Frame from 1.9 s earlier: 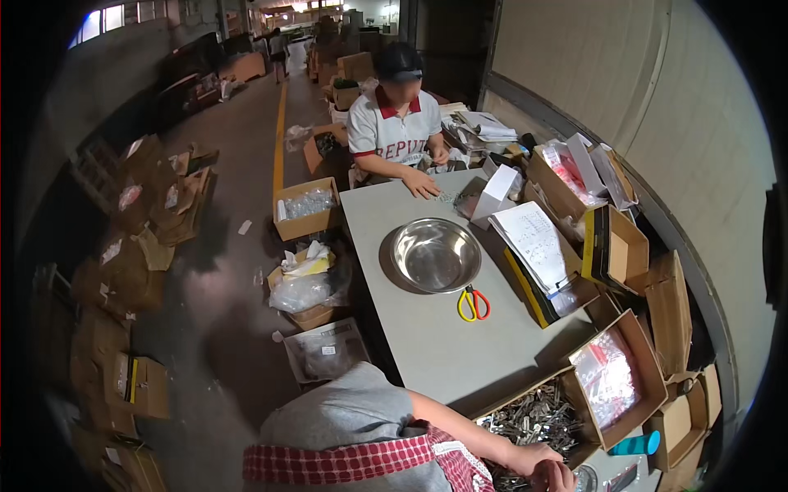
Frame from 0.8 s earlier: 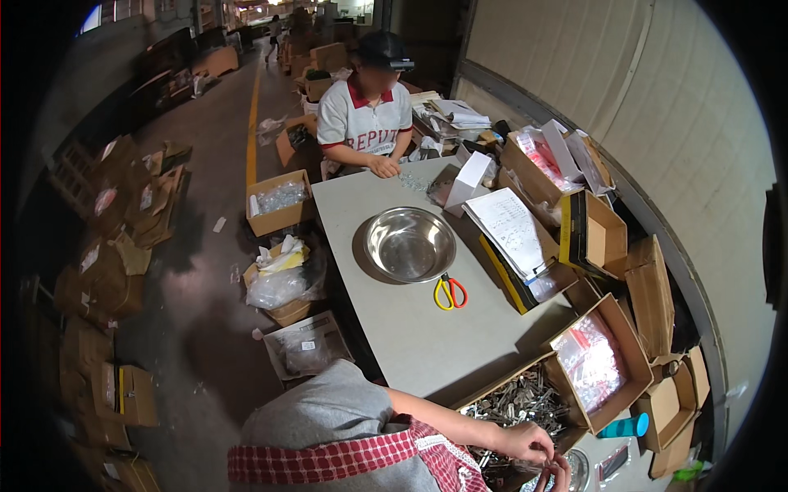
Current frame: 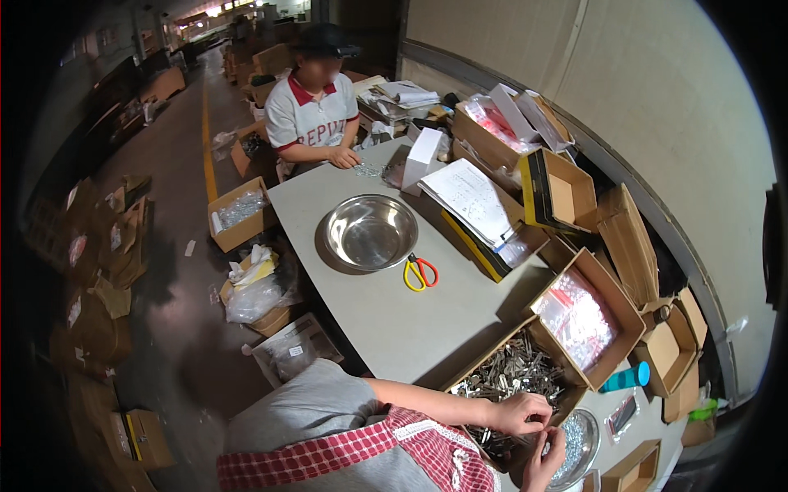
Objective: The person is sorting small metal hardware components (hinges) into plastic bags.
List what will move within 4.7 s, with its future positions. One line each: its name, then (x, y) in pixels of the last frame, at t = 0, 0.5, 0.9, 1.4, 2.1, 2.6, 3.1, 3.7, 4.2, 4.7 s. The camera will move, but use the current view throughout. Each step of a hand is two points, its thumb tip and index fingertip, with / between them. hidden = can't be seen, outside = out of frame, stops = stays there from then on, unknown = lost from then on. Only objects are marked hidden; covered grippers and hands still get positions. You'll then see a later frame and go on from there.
small clear zip bag: (528, 444) (532, 436) (537, 429) (543, 438) (540, 431) (545, 464) outside hidden hidden hidden
left hand: (539, 428)/(539, 422) (541, 424)/(540, 420) (548, 416)/(545, 418) (544, 435)/(540, 434) (538, 429)/(543, 426) (535, 431)/(535, 433) (528, 424)/(531, 424) (528, 420)/(531, 422) (533, 406)/(538, 405) (559, 395)/(557, 384)
right hand: (542, 433)/(544, 434) (546, 444)/(551, 441) (541, 438)/(548, 426) (547, 445)/(545, 439) (532, 456)/(539, 444) (534, 484)/(541, 476) outside (578, 361)/(580, 351) (576, 325)/(571, 336) (600, 366)/(601, 357)

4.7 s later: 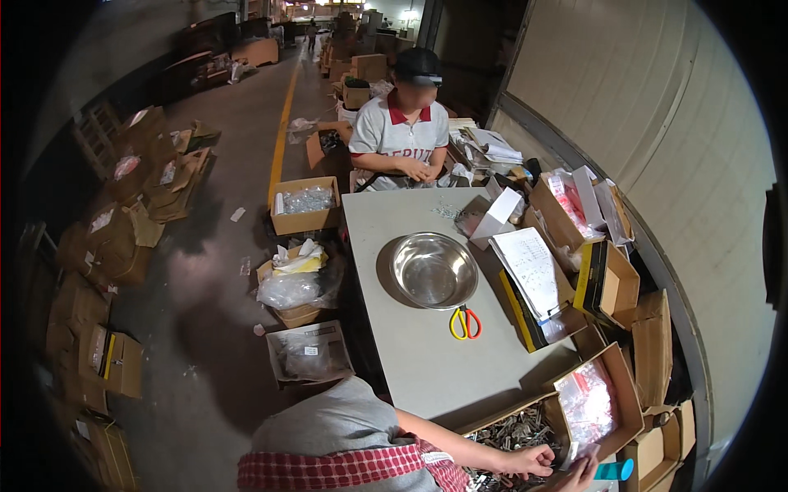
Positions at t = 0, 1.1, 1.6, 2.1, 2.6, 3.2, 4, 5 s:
small clear zip bag: (576, 453) hidden hidden hidden hidden hidden (515, 488) (527, 435)
left hand: (552, 470)/(552, 461) (530, 479)/(534, 474) outside/(519, 491) outside/(520, 488) outside/(521, 488) (525, 488)/(524, 481) (511, 486)/(524, 485) (529, 450)/(536, 444)
right hand: (593, 456)/(596, 449) (529, 490)/(532, 486) outside outside outside (524, 491)/(538, 482) (515, 491)/(524, 487) (494, 483)/(501, 482)

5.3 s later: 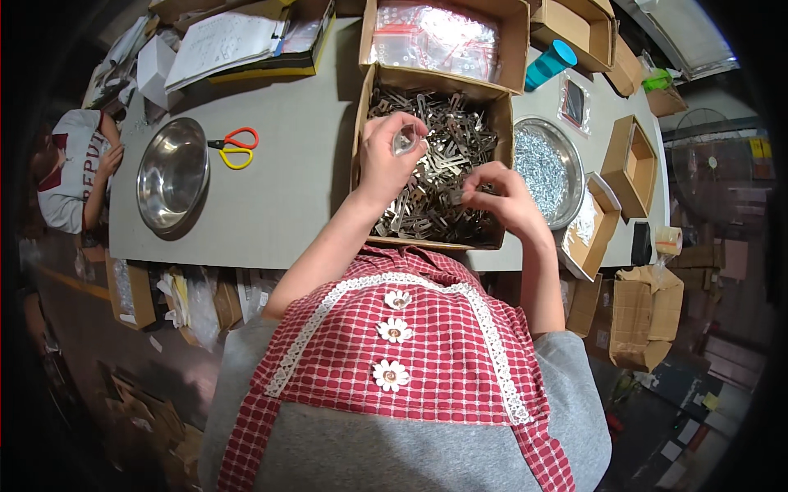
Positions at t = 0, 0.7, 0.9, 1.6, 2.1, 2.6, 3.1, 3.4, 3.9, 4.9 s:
small clear zip bag: (405, 140) (443, 180) (441, 182) (453, 208) (484, 190) (475, 181) (478, 185) (478, 190) (465, 192) (465, 170)
flat metal hinge pieces: (457, 196) (453, 174) hidden hidden hidden hidden hidden hidden hidden hidden
pinch of small silver screws: hidden hidden hidden (517, 193) (543, 187) (543, 189) (516, 180) (499, 186) hidden hidden
white plastic wall plugs: hidden hidden hidden hidden hidden hidden hidden hidden (583, 209) (577, 231)
left hand: (420, 144)/(418, 134) (443, 184)/(448, 166) (462, 189)/(452, 175) (488, 212)/(480, 203) (510, 198)/(499, 188) (498, 192)/(487, 182) (499, 199)/(492, 182) (500, 203)/(500, 178) (482, 149)/(483, 158) (486, 178)/(483, 176)
right hand: (465, 206)/(467, 197) (456, 211)/(445, 187) (477, 213)/(459, 187) (514, 195)/(520, 194) (555, 187)/(545, 176) (545, 189)/(549, 177) (521, 183)/(518, 160) (504, 190)/(501, 168) (578, 209)/(584, 199) (581, 225)/(572, 236)

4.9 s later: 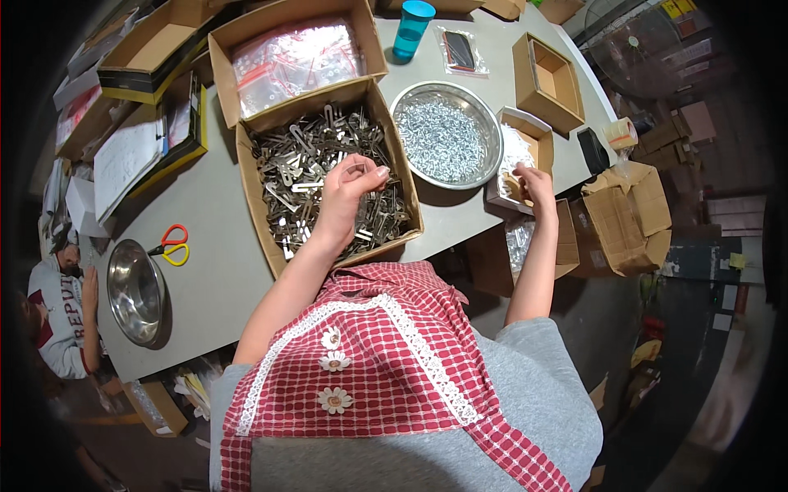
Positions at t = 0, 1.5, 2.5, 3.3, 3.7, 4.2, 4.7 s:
small clear zip bag: (357, 176) (382, 190) (386, 195) (441, 189) (553, 237) hidden hidden
left hand: (380, 173)/(378, 172) (407, 199)/(400, 183) (382, 174)/(380, 175) (375, 173)/(375, 170) (388, 197)/(381, 191) (387, 194)/(383, 192) (379, 175)/(378, 173)
right hand: (518, 164)/(515, 178) (413, 177)/(403, 166) (393, 181)/(398, 173) (477, 177)/(466, 182) (581, 224)/(575, 222) (362, 95)/(357, 90) (333, 71)/(342, 69)

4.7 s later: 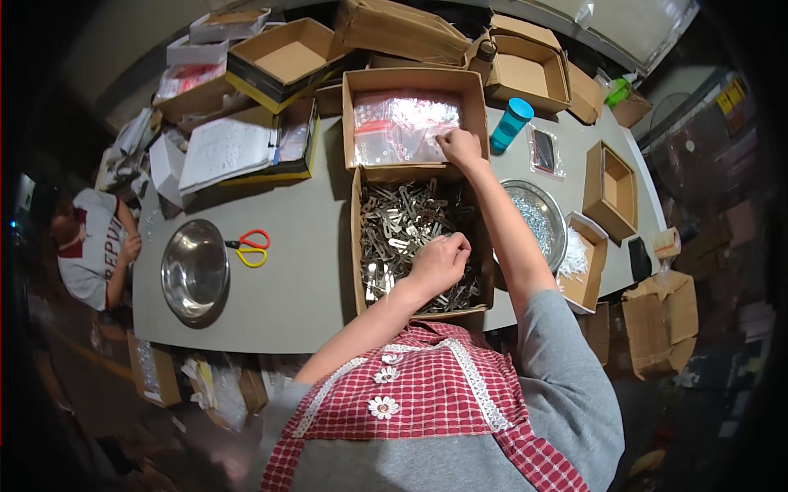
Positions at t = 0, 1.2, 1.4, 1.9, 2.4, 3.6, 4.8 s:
small clear zip bag: (433, 143) (472, 268) (476, 262) (491, 269) (488, 251) (445, 235) (438, 240)
flat metal hinge pieces: hidden hidden hidden hidden hidden (457, 263) (459, 194)
left hand: (465, 251)/(464, 249) (468, 238)/(468, 231) (469, 244)/(474, 235) (489, 250)/(483, 260) (481, 246)/(469, 249) (455, 239)/(451, 222) (448, 245)/(437, 234)
right hand: (439, 145)/(447, 145) (482, 248)/(484, 244) (483, 260)/(489, 261) (491, 261)/(498, 266) (481, 258)/(473, 228) (449, 279)/(457, 259) (459, 199)/(464, 193)

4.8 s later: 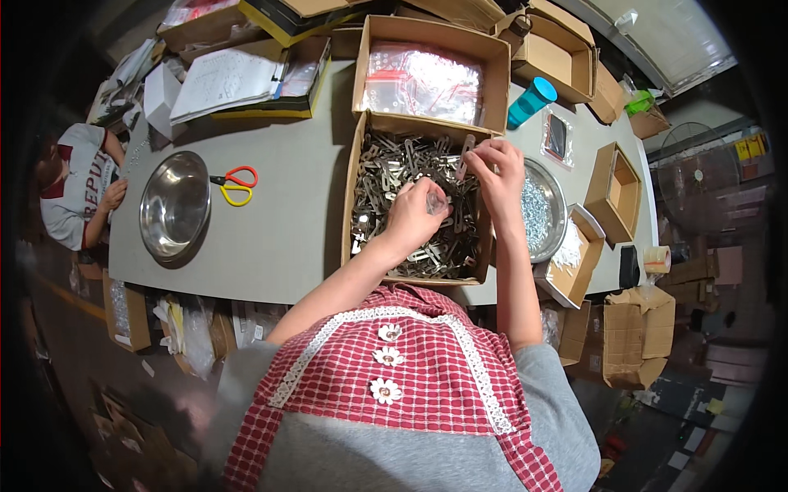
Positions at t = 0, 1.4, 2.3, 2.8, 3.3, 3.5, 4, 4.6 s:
small clear zip bag: (435, 202) (441, 217) (435, 220) (436, 221) (447, 222) (443, 221) (461, 218) (456, 230)
white plastic wall plugs: hidden hidden hidden (567, 260) (477, 213) hidden hidden hidden
left hand: (445, 208)/(435, 195) (460, 221)/(453, 210) (454, 227)/(447, 217) (453, 225)/(447, 216) (459, 230)/(457, 215) (452, 227)/(453, 203) (458, 223)/(465, 205) (456, 216)/(454, 212)
right hand: (465, 163)/(471, 158) (525, 211)/(520, 210) (544, 257)/(549, 253) (567, 259)/(570, 257) (482, 226)/(482, 205) (463, 230)/(455, 204) (477, 229)/(478, 217) (469, 222)/(474, 214)

